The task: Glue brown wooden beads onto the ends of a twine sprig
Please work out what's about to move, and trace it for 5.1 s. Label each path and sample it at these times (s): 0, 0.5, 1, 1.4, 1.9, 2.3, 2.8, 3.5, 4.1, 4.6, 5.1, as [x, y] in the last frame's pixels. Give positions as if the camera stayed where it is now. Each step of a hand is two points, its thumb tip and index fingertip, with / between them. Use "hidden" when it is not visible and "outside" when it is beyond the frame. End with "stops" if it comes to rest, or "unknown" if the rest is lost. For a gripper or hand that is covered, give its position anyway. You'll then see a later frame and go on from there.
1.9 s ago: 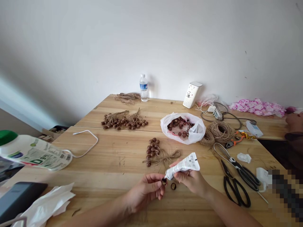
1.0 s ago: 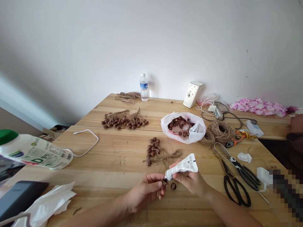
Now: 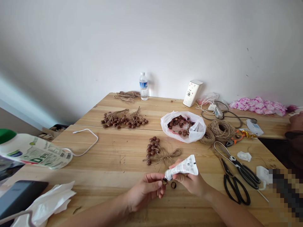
right hand: [173, 176]/[170, 171] [174, 175]/[170, 172] [173, 176]/[170, 172] [173, 175]/[170, 176] [173, 175]/[170, 176] [173, 175]/[172, 177] [172, 177]/[169, 175] stops

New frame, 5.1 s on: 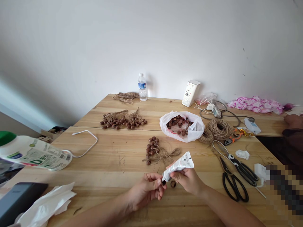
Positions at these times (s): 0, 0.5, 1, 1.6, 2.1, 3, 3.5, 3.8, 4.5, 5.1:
white glue tube: [178, 165] [179, 165] [180, 166] [182, 164] [243, 164] [209, 165] stops
brown bead half-shell: [164, 182] [164, 182] [164, 183] [163, 182] [163, 181] [151, 169] [150, 182] [144, 164] [137, 145] [137, 145]
left hand: [163, 179]/[163, 181] [162, 182]/[164, 179] [162, 184]/[164, 179] [162, 184]/[164, 177] [161, 184]/[164, 177] [151, 169]/[153, 167] [150, 183]/[154, 180] [144, 165]/[146, 163] [136, 146]/[138, 145] [135, 146]/[137, 144]
right hand: [171, 173]/[166, 174] [171, 173]/[166, 174] [171, 173]/[167, 175] [173, 172]/[170, 174] [218, 161]/[211, 149] [167, 170]/[164, 173] [164, 168]/[161, 171] [179, 164]/[175, 164] [154, 177]/[148, 172] [148, 168]/[145, 164]

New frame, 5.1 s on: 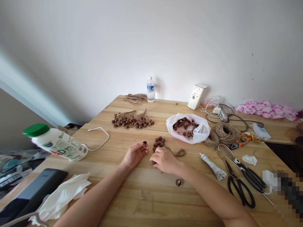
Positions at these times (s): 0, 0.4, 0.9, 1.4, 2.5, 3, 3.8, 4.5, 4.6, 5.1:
brown bead half-shell: [145, 143] [143, 143] [154, 155] [156, 157] [154, 157] [159, 164] [163, 168] stops
left hand: [143, 144]/[145, 143] [142, 143]/[144, 142] [152, 154]/[155, 152] [154, 157]/[157, 155] [154, 157]/[156, 155] [159, 163]/[159, 163] [164, 167]/[164, 164] stops
right hand: [154, 166]/[152, 162] [159, 154]/[157, 155] [167, 167]/[169, 170] [171, 171]/[174, 173] outside [167, 165]/[167, 168] [167, 162]/[163, 162] [167, 165]/[166, 167] stops

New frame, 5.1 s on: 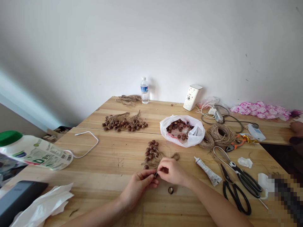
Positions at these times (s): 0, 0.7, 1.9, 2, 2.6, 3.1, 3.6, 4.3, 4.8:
brown bead half-shell: [170, 190] [170, 190] [170, 190] [170, 190] [170, 190] [170, 190] [170, 190] [169, 187] [171, 181]
right hand: [159, 172]/[158, 174] [159, 172]/[159, 172] [159, 175]/[158, 174] [158, 175]/[158, 174] [159, 176]/[158, 175] [160, 176]/[159, 173] [172, 165]/[171, 166] [171, 191]/[164, 185] [169, 187]/[166, 179]

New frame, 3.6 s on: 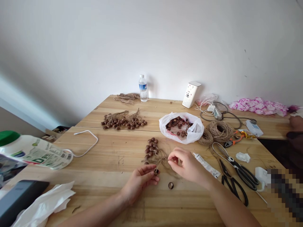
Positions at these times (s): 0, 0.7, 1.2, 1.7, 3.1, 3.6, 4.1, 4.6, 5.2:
brown bead half-shell: [171, 185] [169, 182] [170, 177] [171, 175] [172, 170] [170, 173] [157, 172] stops
right hand: [172, 161]/[170, 162] [171, 186]/[164, 181] [168, 182]/[166, 175] [169, 180]/[166, 172] [174, 168]/[171, 167] [168, 176]/[168, 169] [161, 173]/[155, 172] [159, 174]/[155, 173] [158, 175]/[156, 175]

